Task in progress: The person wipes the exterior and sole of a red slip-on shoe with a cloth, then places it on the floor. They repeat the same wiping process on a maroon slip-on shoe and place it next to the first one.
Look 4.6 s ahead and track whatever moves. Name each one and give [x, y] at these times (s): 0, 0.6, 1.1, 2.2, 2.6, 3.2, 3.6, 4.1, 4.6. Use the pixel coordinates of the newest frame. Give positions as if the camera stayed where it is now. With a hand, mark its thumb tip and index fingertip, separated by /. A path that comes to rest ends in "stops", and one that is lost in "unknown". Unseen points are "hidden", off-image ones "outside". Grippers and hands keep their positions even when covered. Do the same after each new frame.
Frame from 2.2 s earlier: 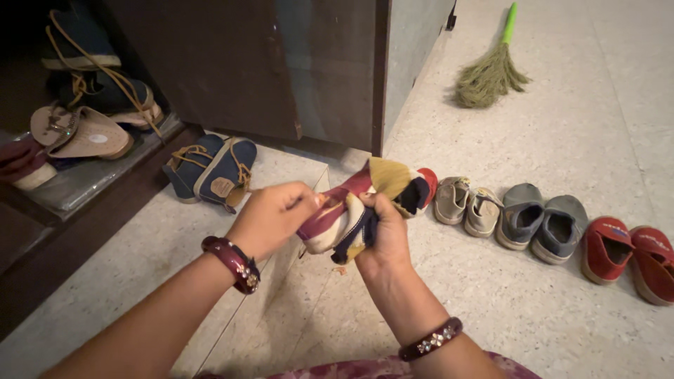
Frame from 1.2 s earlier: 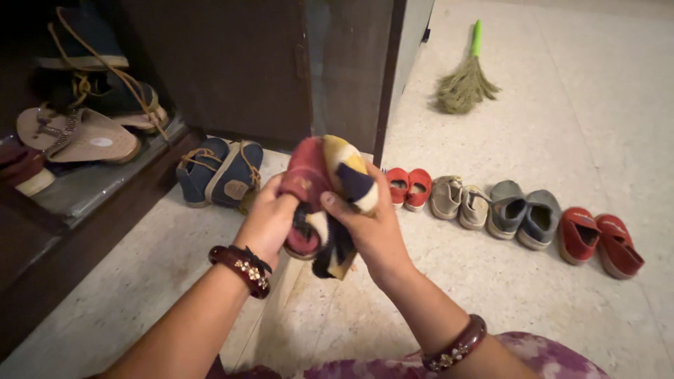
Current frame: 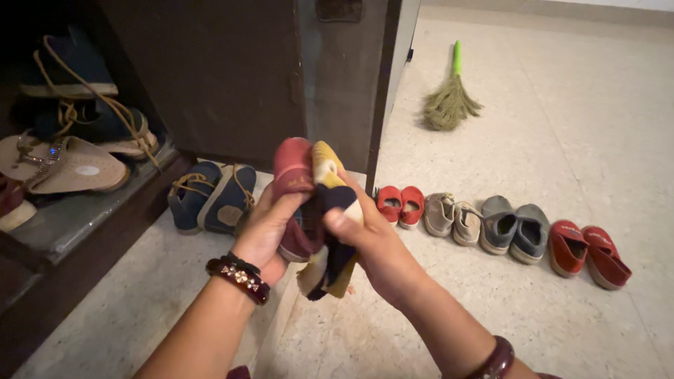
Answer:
maroon slip-on shoe: [295, 192] [310, 220] [316, 241] [311, 225] [290, 218] [311, 235] [290, 227] [309, 241] [315, 242]
yellow, navy and white striped cloth: [334, 211] [344, 223] [350, 207] [350, 251] [366, 242] [345, 220] [334, 253] [362, 237] [362, 224]
left hand: [304, 190]/[307, 173] [294, 188]/[327, 196] [312, 212]/[314, 209] [304, 209]/[320, 212] [285, 204]/[299, 206] [310, 215]/[327, 214] [281, 206]/[305, 207] [302, 210]/[324, 224] [308, 211]/[333, 232]
right hand: [333, 216]/[336, 174] [350, 207]/[352, 178] [357, 215]/[349, 184] [352, 227]/[345, 207] [394, 221]/[365, 212] [334, 226]/[352, 185] [334, 270]/[320, 237] [360, 225]/[357, 196] [370, 205]/[362, 179]

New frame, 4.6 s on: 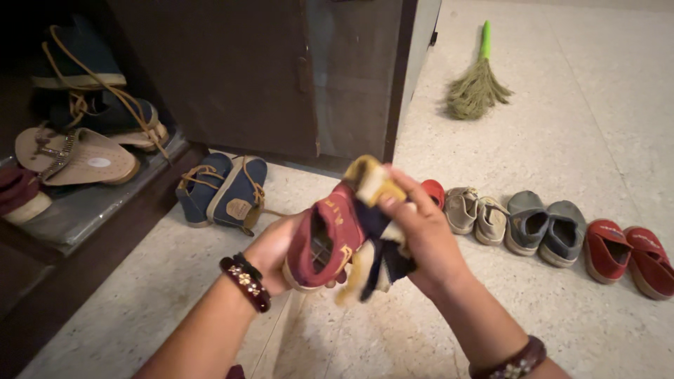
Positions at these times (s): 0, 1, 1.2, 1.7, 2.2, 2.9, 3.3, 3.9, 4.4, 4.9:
maroon slip-on shoe: [326, 237] [325, 239] [308, 220] [300, 206] [283, 180] [289, 190] [290, 194] [294, 194] [291, 197] [314, 192]
yellow, navy and white striped cloth: [376, 219] [383, 215] [358, 230] [347, 231] [308, 235] [325, 223] [340, 222] [333, 229] [360, 258] [335, 306]
left hand: [320, 204]/[345, 226] [318, 211]/[344, 234] [295, 193]/[322, 200] [285, 185]/[312, 183] [271, 179]/[296, 183] [289, 188]/[295, 181] [279, 181]/[289, 175] [293, 187]/[299, 177] [278, 182]/[294, 176] [299, 183]/[311, 176]
right hand: [385, 199]/[378, 171] [379, 218]/[380, 189] [353, 237]/[350, 209] [346, 242]/[347, 214] [323, 273]/[304, 253] [335, 267]/[313, 238] [354, 246]/[345, 203] [352, 256]/[339, 209] [367, 262]/[355, 216] [350, 296]/[311, 241]

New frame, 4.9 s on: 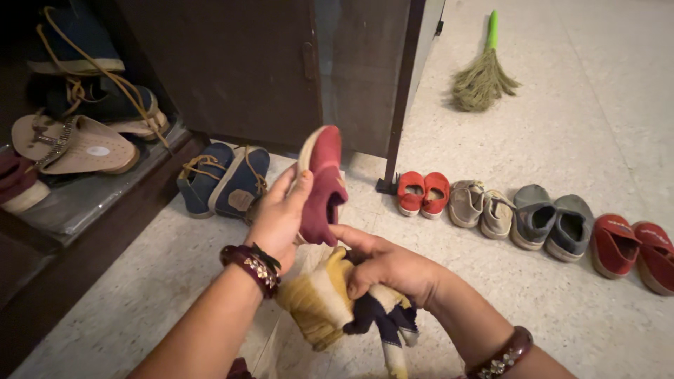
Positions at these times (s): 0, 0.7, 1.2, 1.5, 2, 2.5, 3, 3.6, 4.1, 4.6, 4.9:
maroon slip-on shoe: [321, 184] [319, 175] [317, 186] [316, 185] [317, 227] [315, 247] [326, 243] [328, 245] [344, 228] [331, 203] [304, 195]
yellow, navy and white striped cloth: [342, 300] [336, 294] [343, 274] [364, 273] [344, 201] [348, 216] [355, 203] [357, 206] [389, 231] [377, 251] [346, 276]
left hand: [307, 175]/[318, 168] [308, 171]/[320, 165] [300, 171]/[316, 172] [303, 176]/[312, 174] [303, 177]/[310, 199] [323, 188]/[320, 220] [324, 184]/[320, 208] [327, 183]/[324, 211] [334, 189]/[327, 219] [304, 182]/[334, 190] [271, 191]/[312, 193]
right hand: [358, 290]/[317, 233] [365, 271]/[321, 227] [350, 275]/[334, 244] [374, 259]/[354, 231] [361, 237]/[343, 209] [337, 253]/[331, 224] [347, 247]/[337, 218] [346, 248]/[330, 223] [409, 199]/[399, 179] [389, 208]/[370, 205] [345, 246]/[333, 234]

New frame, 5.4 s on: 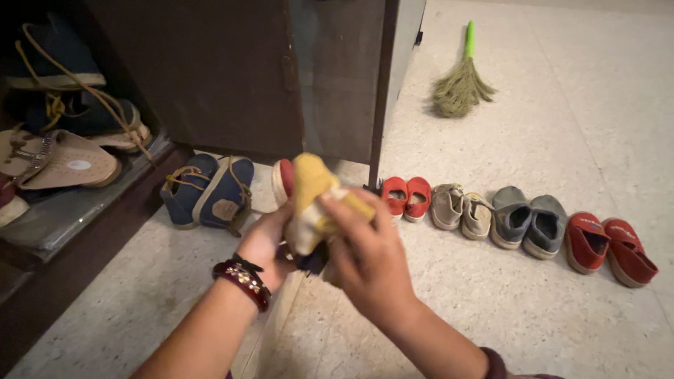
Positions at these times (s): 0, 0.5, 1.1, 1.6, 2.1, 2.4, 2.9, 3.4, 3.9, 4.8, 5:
maroon slip-on shoe: [284, 187] [282, 202] [285, 207] [308, 223] [307, 222] [293, 207] [303, 239] [291, 199] [315, 226] [321, 237] [299, 218]
yellow, navy and white striped cloth: [318, 211] [333, 213] [344, 232] [340, 234] [340, 231] [332, 272] [351, 227] [300, 261] [374, 223] [363, 242] [334, 239]
left hand: [289, 200]/[305, 197] [272, 192]/[284, 190] [270, 198]/[289, 201] [300, 213]/[316, 211] [292, 205]/[319, 205] [269, 200]/[294, 198] [298, 211]/[319, 221] [273, 190]/[295, 194] [278, 190]/[321, 218] [298, 226]/[316, 203] [289, 201]/[301, 195]
right hand: [334, 243]/[321, 210] [349, 239]/[338, 205] [358, 245]/[340, 211] [356, 248]/[340, 213] [352, 245]/[334, 209] [355, 272]/[321, 255] [347, 252]/[343, 207] [327, 293]/[295, 261] [383, 205]/[380, 177] [364, 219]/[364, 202] [321, 258]/[334, 218]

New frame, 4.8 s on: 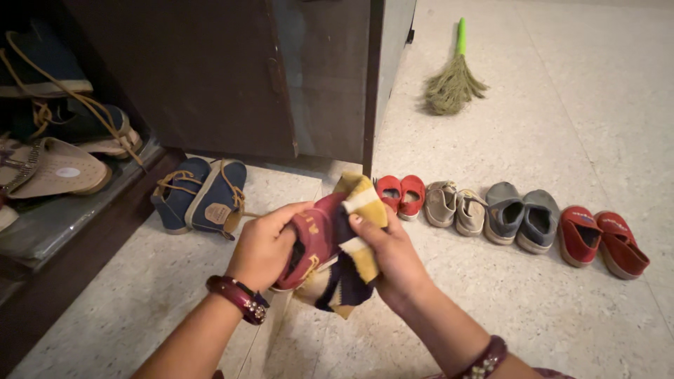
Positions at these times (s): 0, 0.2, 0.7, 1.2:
maroon slip-on shoe: [314, 238] [291, 219] [318, 254] [311, 203]
yellow, navy and white striped cloth: [356, 242] [326, 240] [364, 226] [301, 245]
left hand: [290, 227]/[308, 204] [281, 203]/[293, 196] [299, 239]/[321, 222] [293, 211]/[304, 197]
right hand: [356, 218]/[356, 201] [313, 260]/[325, 218] [356, 223]/[367, 192] [314, 294]/[305, 254]

